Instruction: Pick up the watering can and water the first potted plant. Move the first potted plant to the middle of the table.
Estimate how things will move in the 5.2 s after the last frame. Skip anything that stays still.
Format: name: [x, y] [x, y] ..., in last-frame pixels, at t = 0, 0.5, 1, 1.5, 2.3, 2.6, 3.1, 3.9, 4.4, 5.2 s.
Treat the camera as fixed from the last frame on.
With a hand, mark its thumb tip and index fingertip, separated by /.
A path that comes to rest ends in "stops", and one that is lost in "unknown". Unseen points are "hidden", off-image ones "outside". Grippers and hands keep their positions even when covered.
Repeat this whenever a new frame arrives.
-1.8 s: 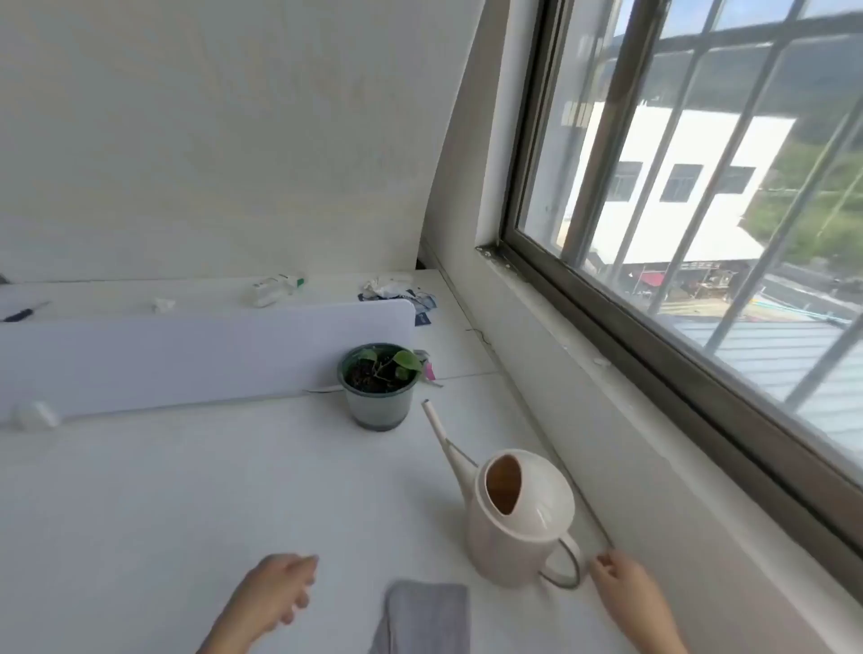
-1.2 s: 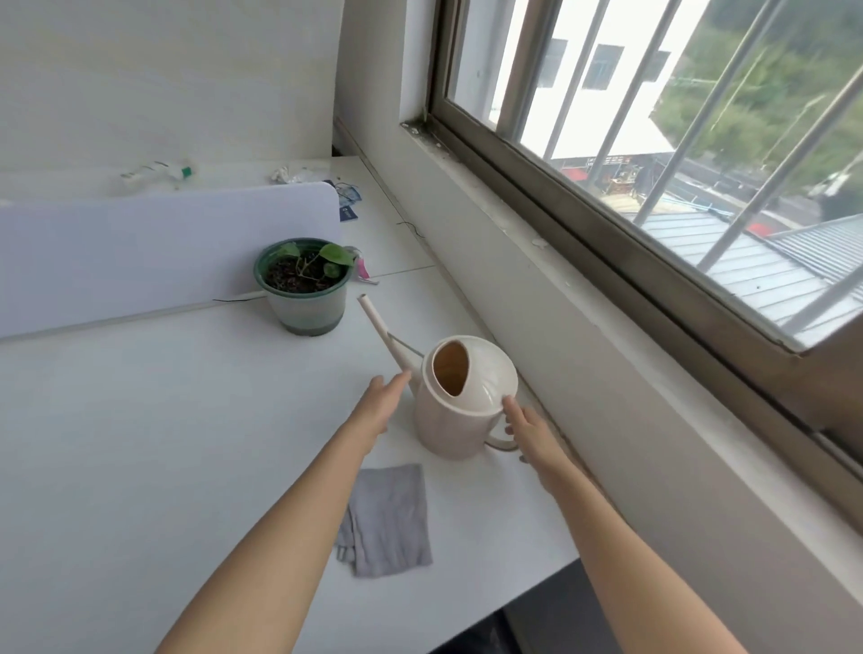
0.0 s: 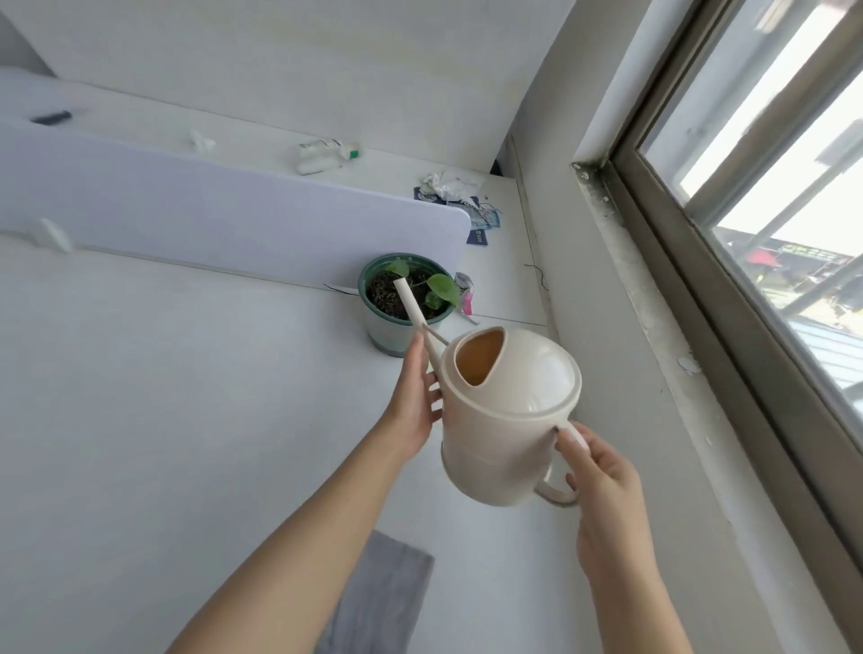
cream plastic watering can: [506, 415] [524, 417] [528, 406] [488, 389] [491, 449] [405, 457] [233, 491] [216, 512] stops
left hand: [421, 335]/[450, 340] [444, 336]/[482, 349] [472, 324]/[494, 341] [430, 316]/[459, 325] [430, 375]/[433, 366] [323, 403]/[323, 380] [114, 463]/[117, 439] [52, 464]/[34, 448] [325, 288]/[326, 292] [339, 263]/[361, 271]
right hand: [557, 431]/[537, 427] [571, 419]/[554, 420] [568, 408]/[550, 424] [528, 386]/[513, 397] [544, 479]/[530, 486] [464, 483]/[455, 495] [292, 506]/[287, 521] [286, 507]/[268, 499] [447, 393]/[446, 370] [457, 301]/[454, 294]

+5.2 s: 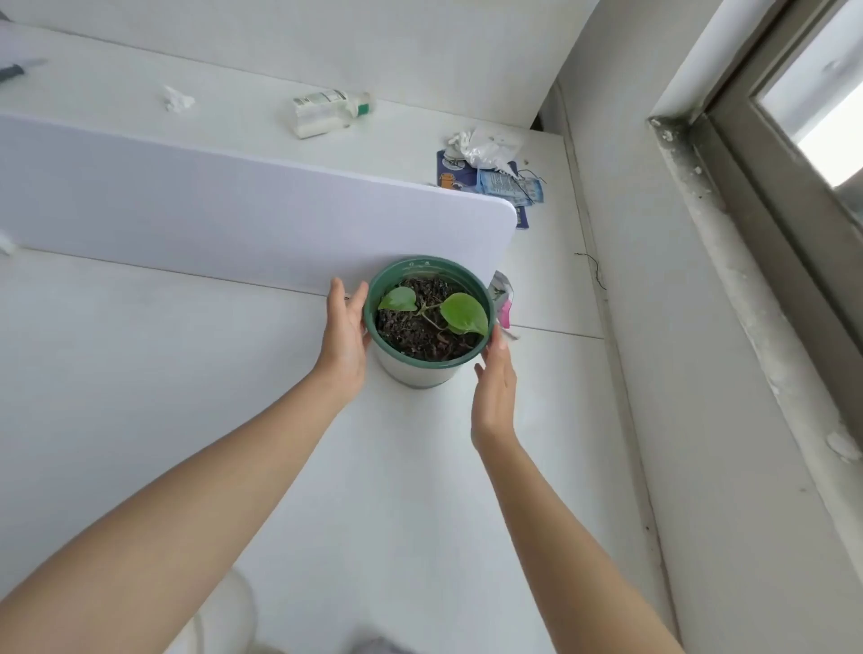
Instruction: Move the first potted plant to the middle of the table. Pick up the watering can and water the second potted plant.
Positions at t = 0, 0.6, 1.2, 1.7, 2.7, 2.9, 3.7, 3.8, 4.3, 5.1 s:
cream plastic watering can: [216, 620] [216, 620] [216, 620] [216, 620] outside outside hidden hidden hidden hidden
left hand: [336, 282]/[368, 283] [373, 293]/[406, 291] [300, 331]/[319, 341] outside outside outside unknown
right hand: [497, 335]/[490, 315] [495, 319]/[493, 303] [518, 408]/[469, 398] outside outside outside unknown

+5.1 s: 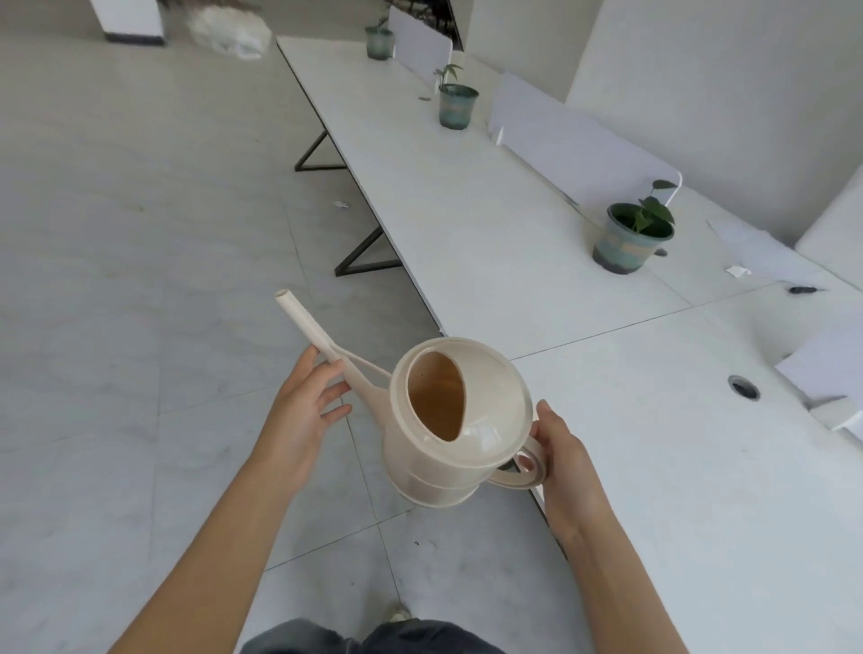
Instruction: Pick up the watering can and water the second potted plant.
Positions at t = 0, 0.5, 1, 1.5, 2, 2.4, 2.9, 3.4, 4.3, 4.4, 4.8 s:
cream plastic watering can: [453, 421] [416, 307] [451, 259] [529, 257] [568, 238] [582, 239] [589, 247] [619, 244] [608, 232] [601, 241] [580, 269]
left hand: [340, 352]/[334, 328] [342, 243]/[342, 226] [419, 192]/[427, 175] [522, 194]/[526, 180] [577, 167]/[589, 179] [596, 175]/[605, 201] [605, 189]/[614, 209] [633, 190]/[643, 218] [620, 185]/[623, 188] [613, 188]/[620, 193] [597, 199]/[604, 217]
right hand: [531, 399]/[508, 439] [469, 295]/[455, 315] [495, 262]/[472, 262] [566, 256]/[549, 251] [585, 231]/[567, 213] [584, 211]/[576, 204] [599, 208]/[586, 207] [623, 191]/[610, 187] [612, 189]/[603, 186] [604, 204]/[595, 203] [569, 246]/[560, 239]

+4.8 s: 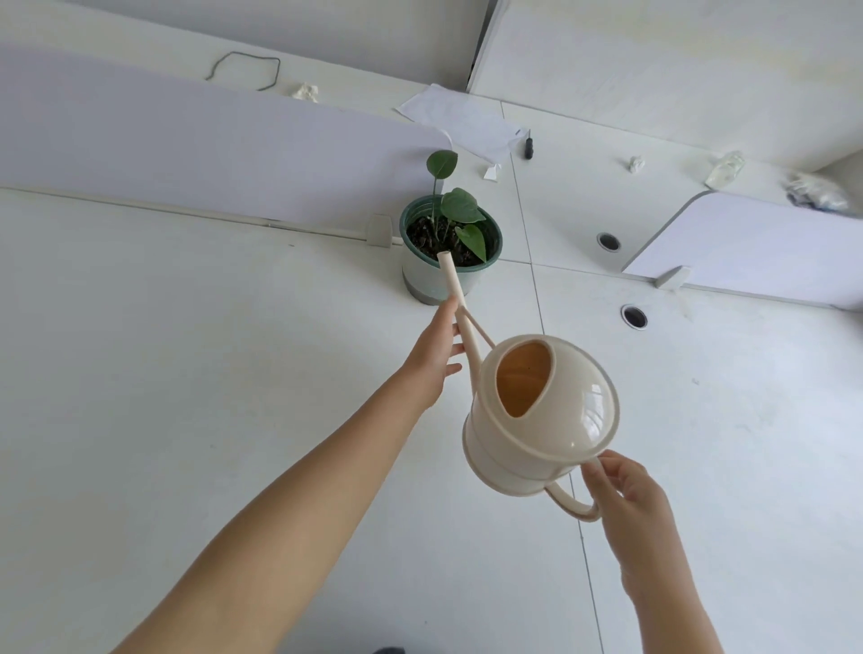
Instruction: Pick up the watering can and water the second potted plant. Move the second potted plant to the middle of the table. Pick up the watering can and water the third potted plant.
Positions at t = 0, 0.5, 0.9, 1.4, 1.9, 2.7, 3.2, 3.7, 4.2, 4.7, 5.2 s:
cream plastic watering can: [538, 414] [483, 469] [428, 480] [386, 475] [380, 479] stops
left hand: [454, 296]/[464, 300] [386, 394]/[390, 381] [305, 443]/[308, 422] [256, 466]/[237, 441] [320, 355]/[308, 328] [406, 202]/[420, 211] [416, 233]/[405, 227] [426, 235]/[406, 229] [431, 241]/[405, 233] [265, 346]/[291, 352] [203, 472]/[218, 450]
right hand: [581, 460]/[576, 475] [545, 509]/[544, 527] [493, 509]/[498, 530] [456, 499]/[461, 514] [484, 393]/[474, 369] [497, 244]/[499, 239] [523, 221]/[506, 229] [510, 212]/[483, 223] [507, 230]/[491, 230] [491, 402]/[476, 389] [443, 480]/[457, 454]

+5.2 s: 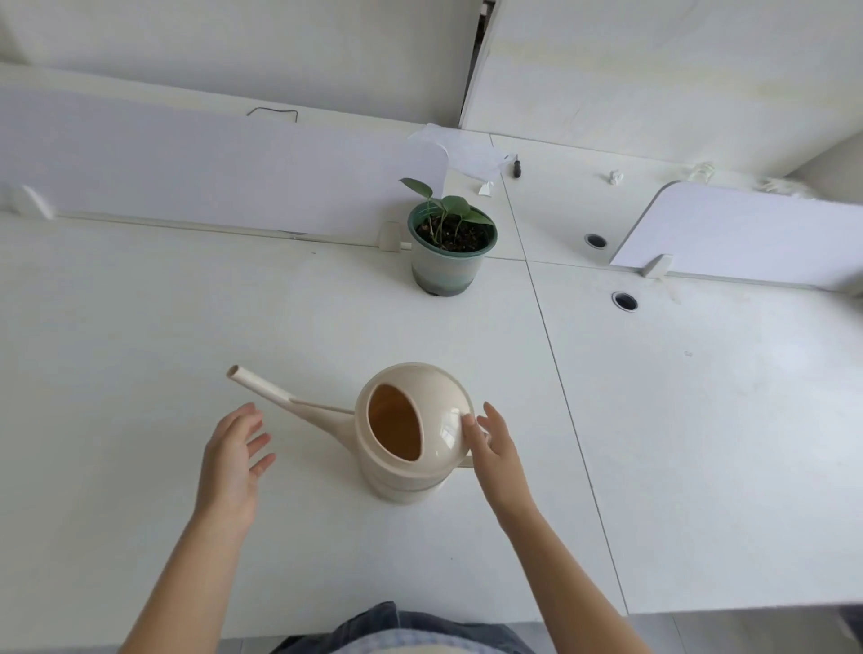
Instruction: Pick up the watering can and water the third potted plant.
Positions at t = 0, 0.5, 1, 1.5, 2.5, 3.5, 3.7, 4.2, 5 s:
cream plastic watering can: [411, 432] [413, 431] [409, 435] [331, 530] outside outside outside outside outside
left hand: [255, 412]/[266, 396] [284, 399]/[286, 394] [288, 416]/[289, 390] [83, 641]/[38, 590] unknown
right hand: [459, 411]/[470, 402] [462, 409]/[466, 443] [458, 413]/[471, 444] [390, 479]/[400, 505] outside outside outside outside outside

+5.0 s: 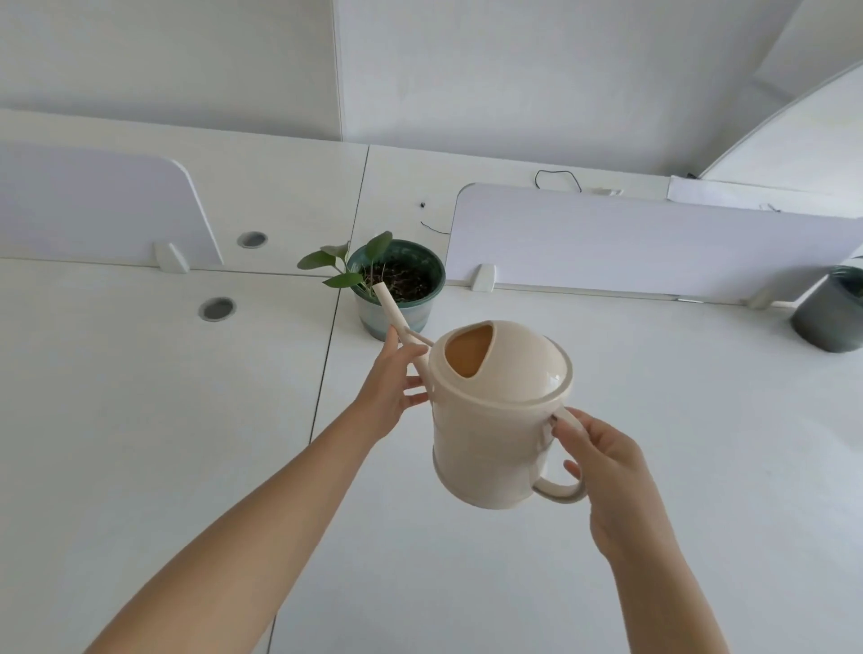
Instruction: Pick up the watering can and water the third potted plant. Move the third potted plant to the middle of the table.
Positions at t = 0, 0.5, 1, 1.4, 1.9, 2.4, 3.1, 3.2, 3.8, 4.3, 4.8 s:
cream plastic watering can: [496, 414] [524, 381] [536, 371] [511, 366] [507, 374] [480, 445] [352, 483] [348, 485] [342, 492] stops
left hand: [432, 345]/[419, 316] [445, 290]/[459, 306] [471, 326]/[476, 291] [446, 325]/[436, 280] [447, 331]/[441, 294] [396, 387]/[386, 346] [214, 476]/[213, 421] [208, 482]/[207, 428] [196, 445]/[169, 399] [275, 300]/[310, 309] [366, 285]/[365, 273]
right hand: [553, 421]/[534, 429] [571, 359]/[557, 361] [582, 339]/[574, 344] [556, 340]/[543, 349] [547, 351]/[537, 366] [520, 474]/[519, 490] [391, 509]/[398, 517] [389, 509]/[391, 522] [435, 426]/[437, 402] [433, 304]/[445, 292] [426, 293]/[443, 282]

